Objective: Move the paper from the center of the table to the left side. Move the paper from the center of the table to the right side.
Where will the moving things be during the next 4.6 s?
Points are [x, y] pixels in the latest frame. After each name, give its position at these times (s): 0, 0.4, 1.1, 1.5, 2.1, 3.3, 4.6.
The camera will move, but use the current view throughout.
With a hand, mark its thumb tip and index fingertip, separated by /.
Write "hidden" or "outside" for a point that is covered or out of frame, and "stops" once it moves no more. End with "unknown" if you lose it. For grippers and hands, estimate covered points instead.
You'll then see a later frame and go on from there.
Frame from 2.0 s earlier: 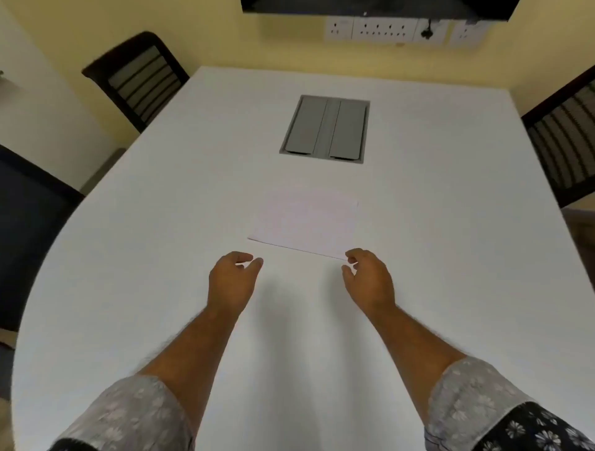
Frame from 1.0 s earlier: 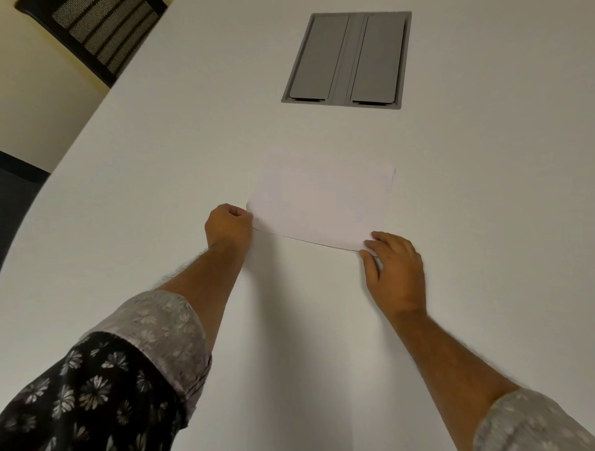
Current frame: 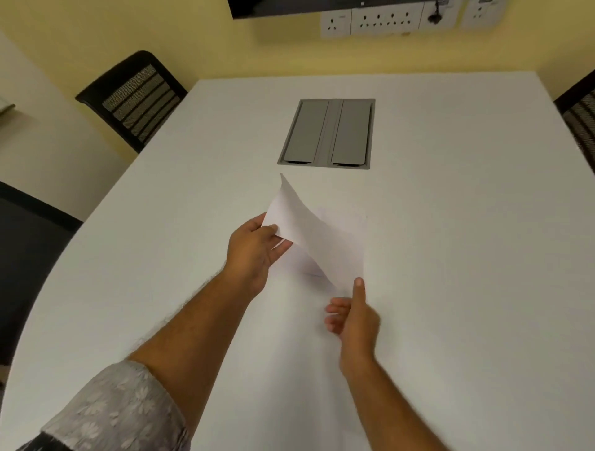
white paper sheet: [321, 237] [269, 259] [142, 304] [103, 315] [110, 312] [114, 305] [114, 305]
left hand: [273, 233]/[276, 216] [191, 278]/[200, 253] [45, 331]/[32, 326] [28, 340]/[27, 334] [49, 350]/[41, 339] outside [351, 425]/[350, 412]
right hand: [360, 281]/[333, 305] [326, 305]/[322, 301] [165, 353]/[165, 345] [128, 348]/[134, 341] [138, 343]/[140, 352] outside [435, 367]/[434, 375]

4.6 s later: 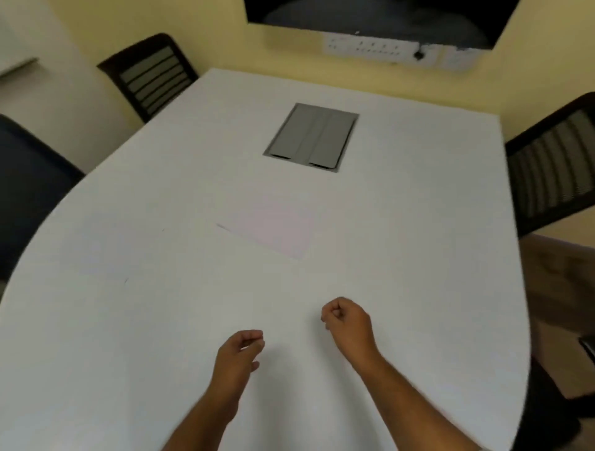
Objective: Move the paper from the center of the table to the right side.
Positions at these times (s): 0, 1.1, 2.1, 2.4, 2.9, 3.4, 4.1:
white paper sheet: [272, 224] [272, 224] [281, 211] [295, 214] [321, 225] [370, 272] [411, 336]
left hand: [260, 346]/[263, 338] [229, 225]/[215, 218] [251, 200]/[246, 195] [269, 196]/[263, 183] [259, 230]/[263, 217] [291, 305]/[289, 292] [344, 352]/[348, 343]
right hand: [329, 317]/[325, 320] [296, 258]/[300, 252] [294, 255]/[302, 247] [309, 242]/[283, 260] [364, 260]/[362, 255] [441, 323]/[448, 310] [496, 396]/[494, 386]

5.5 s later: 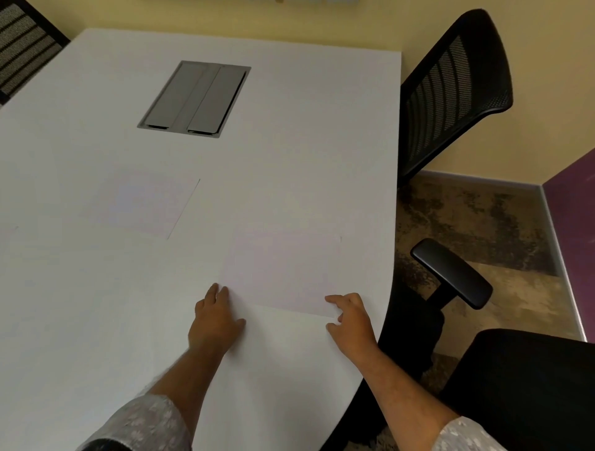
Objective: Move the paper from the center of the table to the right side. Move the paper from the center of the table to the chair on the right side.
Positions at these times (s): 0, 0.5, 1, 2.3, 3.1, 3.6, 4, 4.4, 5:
white paper sheet: [142, 201] [142, 201] [142, 201] [142, 201] [142, 201] [140, 196] [136, 195] [134, 197] [118, 193]
left hand: [241, 320]/[223, 289] [232, 328]/[211, 304] [188, 332]/[177, 310] [79, 273]/[74, 264] [87, 212]/[83, 210] [94, 208]/[80, 201] [91, 207]/[75, 196] [91, 200]/[90, 199] [104, 205]/[112, 203]
right hand: [332, 327]/[326, 300] [322, 325]/[322, 297] [268, 296]/[264, 275] [153, 240]/[160, 222] [161, 238]/[166, 227] [161, 237]/[165, 228] [163, 238]/[165, 228] [162, 237]/[165, 228] [163, 229]/[178, 212]

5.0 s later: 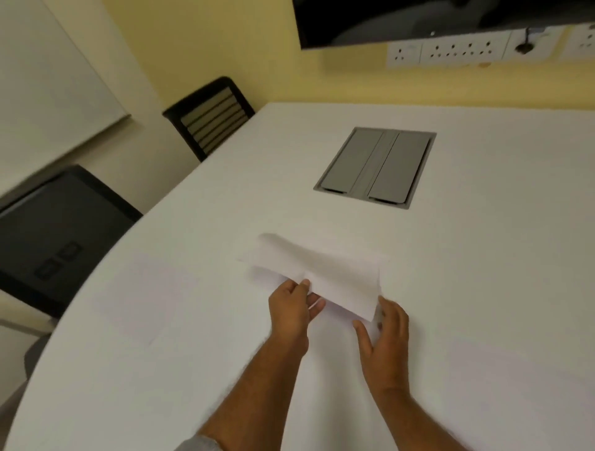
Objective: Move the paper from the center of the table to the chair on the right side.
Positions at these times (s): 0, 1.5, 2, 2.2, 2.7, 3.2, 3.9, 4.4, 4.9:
white paper sheet: [318, 270] hidden hidden hidden hidden hidden hidden outside outside

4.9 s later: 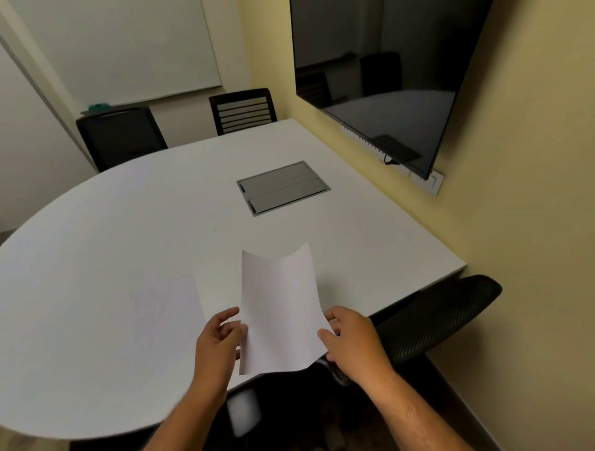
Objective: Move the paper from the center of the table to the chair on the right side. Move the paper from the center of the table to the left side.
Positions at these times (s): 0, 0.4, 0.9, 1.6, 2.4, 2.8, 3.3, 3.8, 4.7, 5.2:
white paper sheet: [281, 312] [312, 262] [312, 257] [323, 256] stops
left hand: [241, 329]/[239, 312] [279, 283]/[284, 275] [296, 281]/[294, 269] [320, 292]/[306, 272] [323, 288]/[303, 266] [319, 293]/[302, 279] [290, 294]/[273, 284] [184, 354]/[164, 337] outside outside
right hand: [321, 330]/[318, 324] [353, 271]/[352, 271] [354, 264]/[353, 258] [362, 270]/[363, 265] [360, 274]/[361, 258] [331, 283]/[332, 268] [286, 293]/[283, 274] [198, 335]/[198, 317] outside outside

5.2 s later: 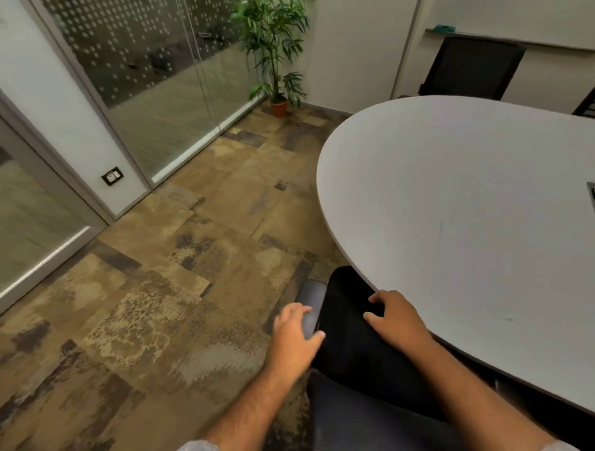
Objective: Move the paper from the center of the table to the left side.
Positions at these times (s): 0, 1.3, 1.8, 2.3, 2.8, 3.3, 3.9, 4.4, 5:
left hand: [321, 328]/[310, 306] [269, 227]/[274, 217] [275, 207]/[291, 200] [309, 153]/[319, 146] [335, 157]/[350, 151] [333, 130]/[349, 126] [350, 101]/[363, 97] [379, 83]/[388, 78] [398, 71]/[405, 70]
right hand: [367, 314]/[369, 299] [315, 267]/[323, 257] [314, 256]/[325, 252] [338, 202]/[348, 200] [357, 193]/[369, 195] [337, 158]/[349, 161] [357, 117]/[370, 118] [398, 103]/[411, 105] [406, 83]/[413, 85]

